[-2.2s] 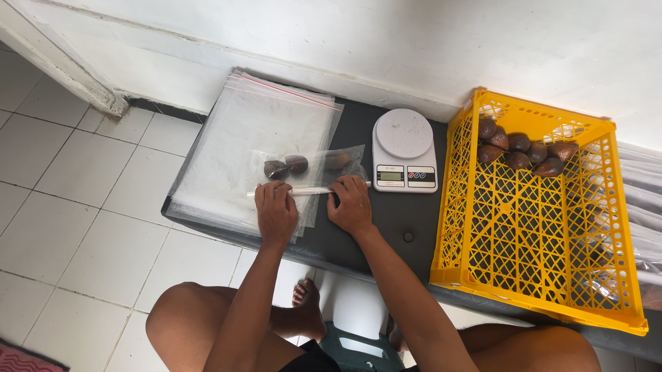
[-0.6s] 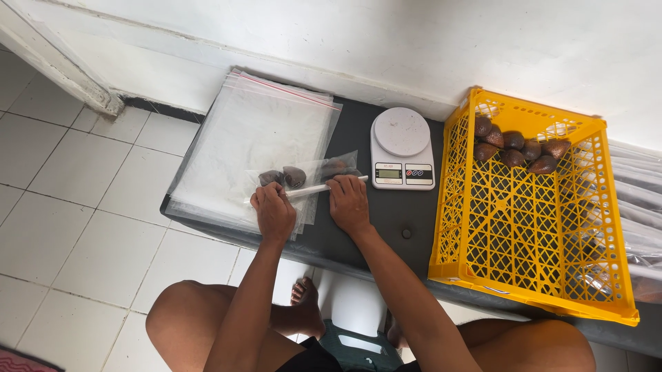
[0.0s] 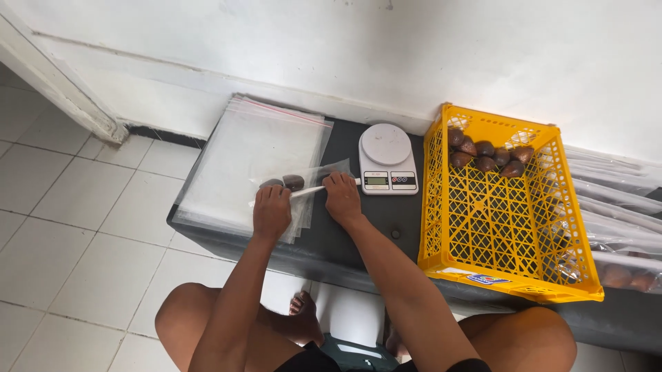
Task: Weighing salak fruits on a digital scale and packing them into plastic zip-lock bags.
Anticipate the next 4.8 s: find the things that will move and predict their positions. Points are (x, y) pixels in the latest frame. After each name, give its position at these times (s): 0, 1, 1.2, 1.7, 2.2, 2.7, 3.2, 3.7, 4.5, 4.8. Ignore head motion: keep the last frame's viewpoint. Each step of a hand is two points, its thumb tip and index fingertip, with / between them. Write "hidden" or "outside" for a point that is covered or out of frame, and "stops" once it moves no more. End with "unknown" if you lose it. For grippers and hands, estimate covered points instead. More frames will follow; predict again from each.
clear zip-lock bag of salak fruits: (306, 183) (417, 213) (497, 227) (658, 287) outside outside (628, 161) (605, 152) stops
left hand: (285, 197)/(287, 195) (382, 199)/(372, 197) (460, 216)/(445, 207) (625, 261)/(630, 264) (635, 284)/(643, 285) (517, 193)/(522, 201) (498, 187)/(500, 184) (491, 189)/(492, 189) (493, 191)/(497, 190) (474, 197)/(471, 185)
right hand: (331, 185)/(326, 187) (449, 208)/(454, 203) (537, 219)/(537, 219) outside outside outside outside/(656, 153) (618, 150)/(624, 139) (531, 197)/(528, 215) (513, 207)/(511, 206)

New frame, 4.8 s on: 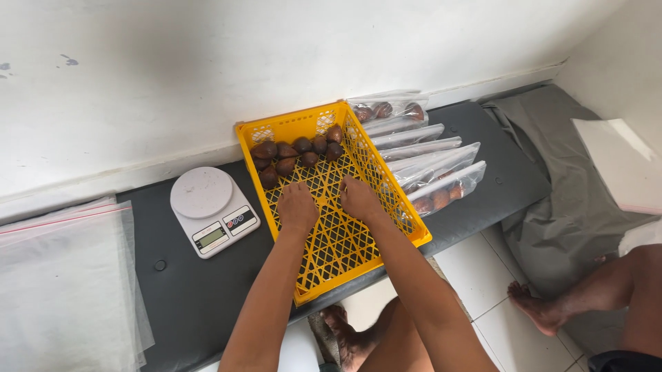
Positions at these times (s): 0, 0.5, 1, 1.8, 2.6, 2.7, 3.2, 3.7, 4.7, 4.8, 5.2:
brown salak fruit: (269, 177) (269, 177) (269, 177) (269, 177) hidden hidden hidden hidden (199, 187) (197, 188) (199, 180)
left hand: (308, 201)/(301, 190) (297, 202)/(283, 175) (306, 209)/(285, 179) (315, 206)/(284, 179) (313, 208)/(290, 182) (313, 203)/(290, 182) (300, 199)/(294, 195) (313, 187)/(312, 182) (199, 199)/(190, 183) (195, 200)/(184, 188) (194, 191)/(187, 179)
right hand: (345, 190)/(343, 189) (335, 196)/(334, 197) (335, 198)/(332, 198) stops

